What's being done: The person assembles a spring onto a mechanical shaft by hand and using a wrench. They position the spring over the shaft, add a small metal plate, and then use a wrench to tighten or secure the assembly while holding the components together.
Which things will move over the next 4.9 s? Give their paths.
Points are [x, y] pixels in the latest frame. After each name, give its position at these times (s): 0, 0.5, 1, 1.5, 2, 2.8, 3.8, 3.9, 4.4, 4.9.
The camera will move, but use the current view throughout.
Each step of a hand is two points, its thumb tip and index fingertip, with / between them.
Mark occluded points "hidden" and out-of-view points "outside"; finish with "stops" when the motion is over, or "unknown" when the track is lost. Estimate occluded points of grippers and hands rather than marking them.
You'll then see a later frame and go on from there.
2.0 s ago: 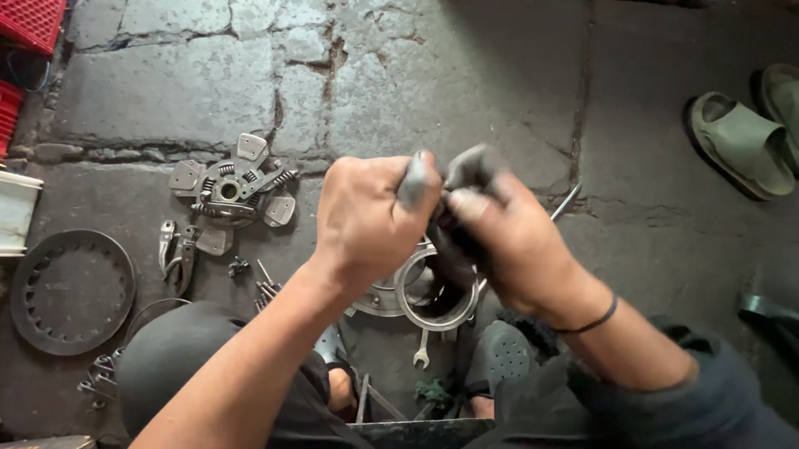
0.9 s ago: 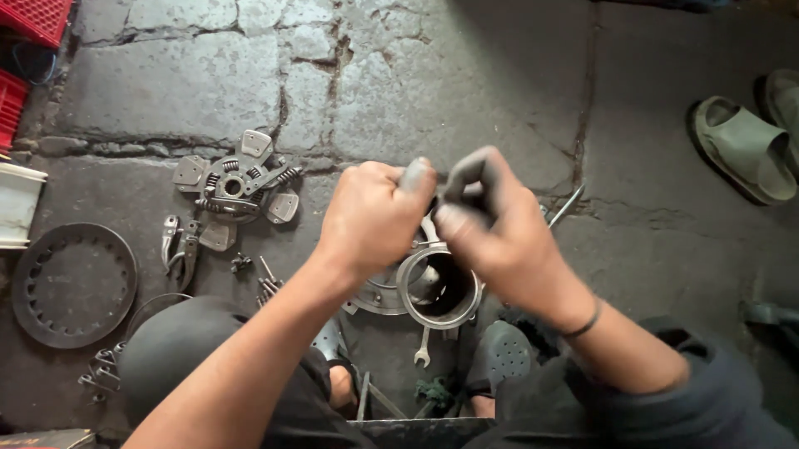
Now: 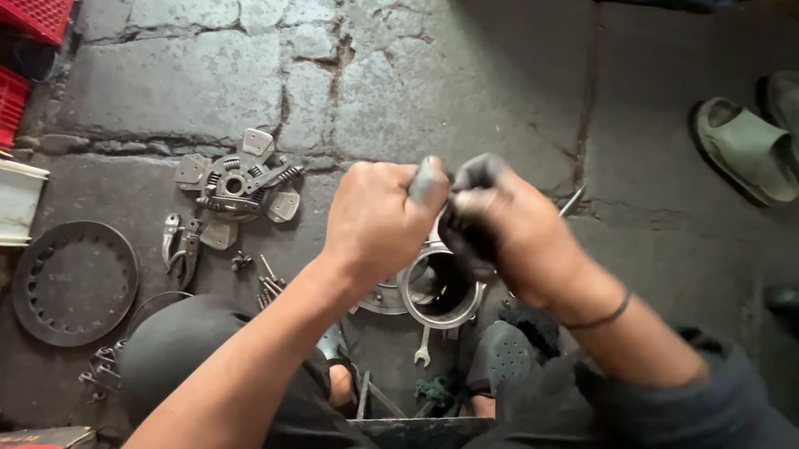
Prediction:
dark metal coil spring: [449, 210] [461, 215] [461, 215] [452, 204] [444, 194] [449, 201] hidden hidden [450, 207] [440, 197]
small dark sandpaper sheet: [472, 231] [490, 226] [491, 226] [471, 202] [504, 178] [471, 224] [459, 215] [460, 212] [478, 225] [463, 218]
left hand: [441, 163]/[426, 201] [444, 167]/[429, 199] [447, 162]/[430, 192] [446, 156]/[429, 196] [433, 143]/[418, 189] [438, 152]/[426, 197] [429, 154]/[422, 197] [437, 154]/[429, 195] stops
right hand: [462, 197]/[459, 194] [472, 191]/[457, 201] [471, 188]/[452, 198] [463, 194]/[463, 181] [532, 133]/[502, 144] [466, 186]/[453, 179] [447, 227]/[460, 185] [449, 215]/[462, 179] [463, 186]/[445, 187] [449, 222]/[463, 194]

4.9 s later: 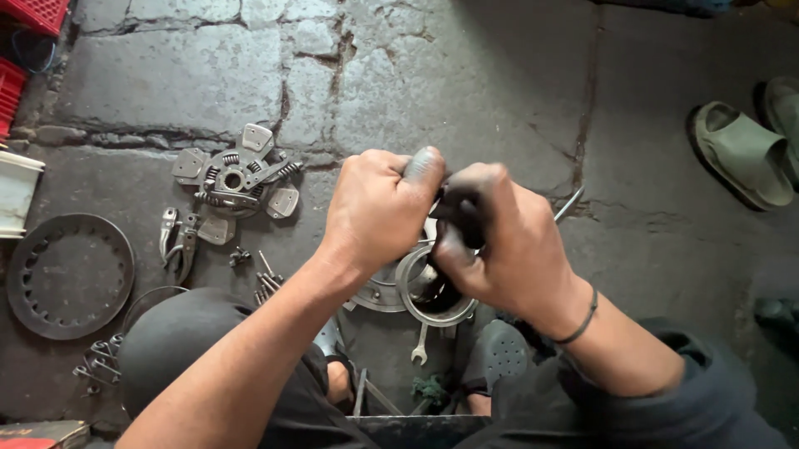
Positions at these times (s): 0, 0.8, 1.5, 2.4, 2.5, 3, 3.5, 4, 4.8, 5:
small dark sandpaper sheet: [463, 218] [476, 224] [470, 198] [474, 198] [468, 229] [472, 231] [477, 213] [470, 227] [470, 194] [504, 186]
left hand: [436, 148]/[429, 190] [434, 148]/[424, 187] [437, 156]/[422, 194] [432, 150]/[421, 193] [433, 147]/[425, 188] [434, 151]/[419, 193] [434, 152]/[421, 193] [425, 152]/[409, 205] [415, 134]/[412, 197] [425, 143]/[405, 194]
right hand: [449, 222]/[464, 194] [463, 185]/[444, 180] [452, 212]/[455, 182] [455, 208]/[458, 180] [450, 228]/[468, 197] [466, 196]/[456, 188] [455, 223]/[468, 201] [451, 235]/[464, 201] [457, 197]/[457, 192] [512, 149]/[507, 141]

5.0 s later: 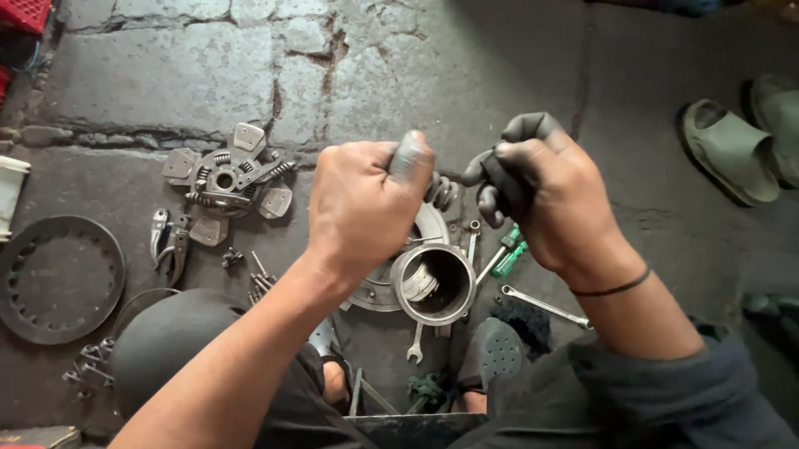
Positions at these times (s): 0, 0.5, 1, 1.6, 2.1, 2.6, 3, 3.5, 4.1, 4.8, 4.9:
dark metal coil spring: [438, 191] [444, 193] [440, 190] [434, 186] [436, 193] [443, 207] [449, 218] [455, 215] [451, 208] stops
small dark sandpaper sheet: [503, 180] [487, 192] [473, 216] [499, 191] [460, 221] [460, 196] [474, 220] [482, 223] [469, 210] [479, 215] [477, 219]
left hand: [425, 136]/[404, 188] [434, 139]/[418, 184] [449, 143]/[413, 180] [424, 135]/[412, 195] [432, 142]/[428, 190] [443, 156]/[430, 199] [439, 155]/[425, 199] [443, 152]/[446, 180] [440, 148]/[430, 193] [436, 138]/[422, 184] [438, 141]/[422, 184]
right hand: [511, 143]/[506, 135] [481, 154]/[450, 174] [472, 175]/[448, 171] [474, 170]/[476, 159] [442, 222]/[455, 203] [448, 201]/[459, 181] [459, 183]/[448, 175] [477, 170]/[442, 186] [445, 204]/[458, 177] [474, 175]/[446, 178] [470, 182]/[453, 174]

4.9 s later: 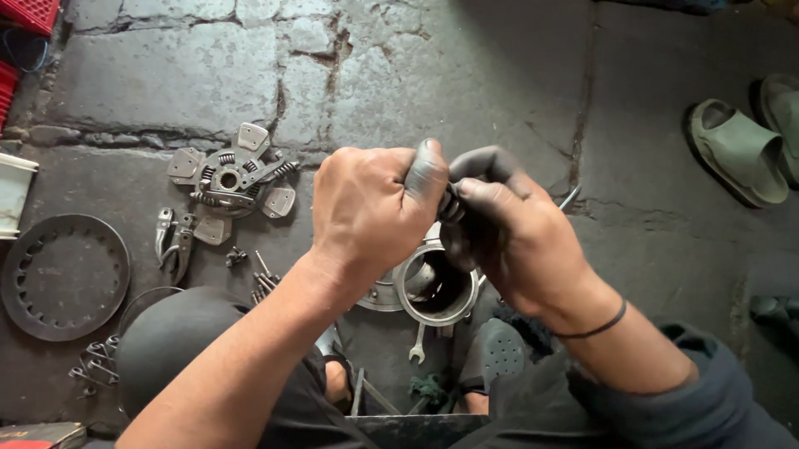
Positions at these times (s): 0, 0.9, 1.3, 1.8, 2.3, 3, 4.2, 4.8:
dark metal coil spring: [449, 206] hidden hidden [447, 222] [448, 220] [448, 216] hidden [465, 170]
small dark sandpaper sheet: [478, 222] [453, 232] [455, 228] [475, 235] [459, 230] [468, 219] [459, 226] [492, 198]
left hand: [439, 144]/[423, 187] [431, 151]/[429, 191] [438, 152]/[433, 190] [439, 156]/[429, 198] [444, 156]/[437, 196] [444, 156]/[430, 198] [440, 163]/[431, 201] [477, 221]/[458, 133]
right hand: [472, 185]/[454, 177] [437, 234]/[443, 210] [433, 232]/[444, 204] [457, 196]/[447, 195] [442, 225]/[458, 191] [463, 200]/[457, 191] [449, 204]/[450, 193] [496, 163]/[474, 167]

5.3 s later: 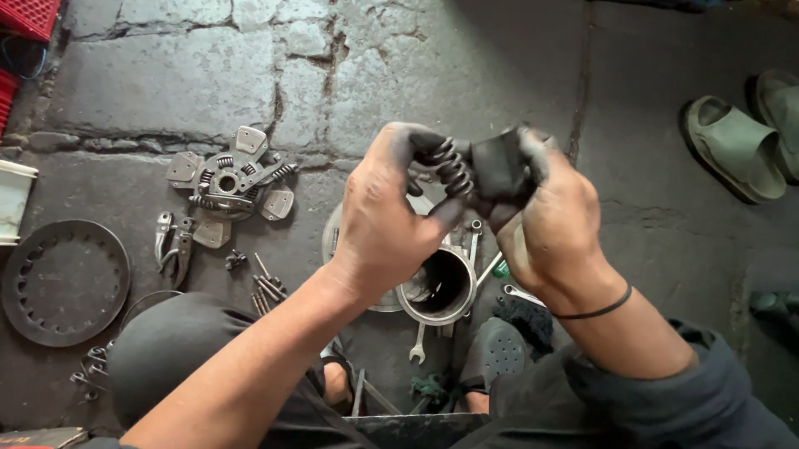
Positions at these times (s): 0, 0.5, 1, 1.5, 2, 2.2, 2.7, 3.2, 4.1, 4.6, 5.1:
dark metal coil spring: [451, 167] [458, 166] [452, 162] [415, 132] [450, 169] [452, 166] [417, 200] [441, 182] [419, 179] [430, 186] [435, 195]
small dark sandpaper sheet: [499, 167] [490, 160] [475, 162] [495, 161] [494, 132] [475, 142] [450, 172] [482, 150] [476, 169] [486, 166] [476, 201]
left hand: [463, 196]/[441, 144] [455, 193]/[444, 141] [439, 188]/[452, 125] [421, 149]/[421, 125] [459, 200]/[448, 148] [458, 194]/[460, 133] [411, 163]/[430, 149] [416, 140]/[419, 157] [397, 136]/[404, 159] [420, 142]/[422, 166] [435, 160]/[432, 172]
right hand: [533, 138]/[502, 138] [477, 150]/[463, 151] [461, 172]/[474, 152] [477, 173]/[492, 140] [496, 153]/[513, 98] [478, 167]/[476, 146] [453, 192]/[462, 145] [491, 159]/[468, 144] [501, 171]/[477, 157] [495, 161]/[474, 142] [451, 204]/[473, 176]

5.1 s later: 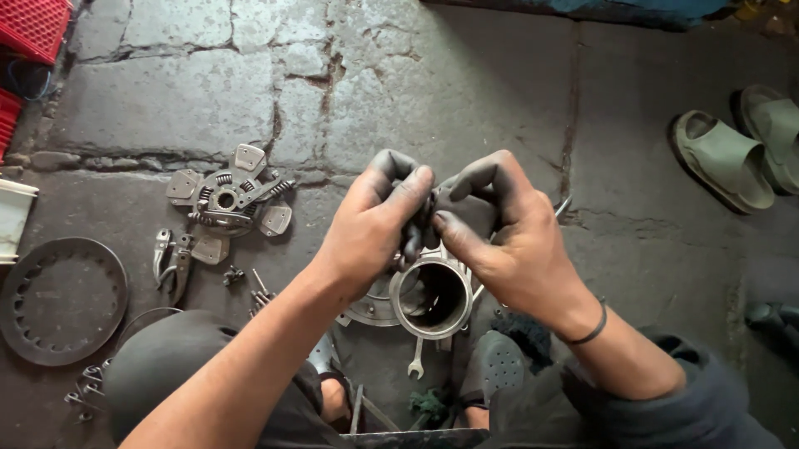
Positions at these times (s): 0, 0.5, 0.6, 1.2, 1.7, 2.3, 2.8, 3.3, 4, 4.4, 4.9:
dark metal coil spring: [426, 210] hidden hidden hidden [440, 224] [447, 239] [455, 236] [430, 219] [418, 210] [417, 208] [448, 231]
small dark sandpaper sheet: [464, 216] [463, 231] [460, 223] [458, 228] [459, 221] [476, 247] [485, 244] [463, 243] [450, 229] [440, 232] [473, 244]
left hand: [424, 176]/[422, 188] [439, 193]/[420, 228] [426, 180]/[419, 219] [426, 183]/[418, 221] [435, 187]/[427, 215] [434, 184]/[417, 226] [435, 191]/[431, 230] [421, 173]/[413, 223] [400, 170]/[399, 221] [407, 166]/[402, 223] [426, 189]/[407, 220]
right hand: [440, 218]/[461, 192] [449, 222]/[450, 201] [440, 234]/[447, 200] [446, 235]/[456, 207] [439, 236]/[451, 202] [436, 225]/[446, 203] [460, 196]/[438, 209] [446, 247]/[454, 217] [436, 238]/[445, 204] [428, 238]/[443, 213] [454, 207]/[435, 211]

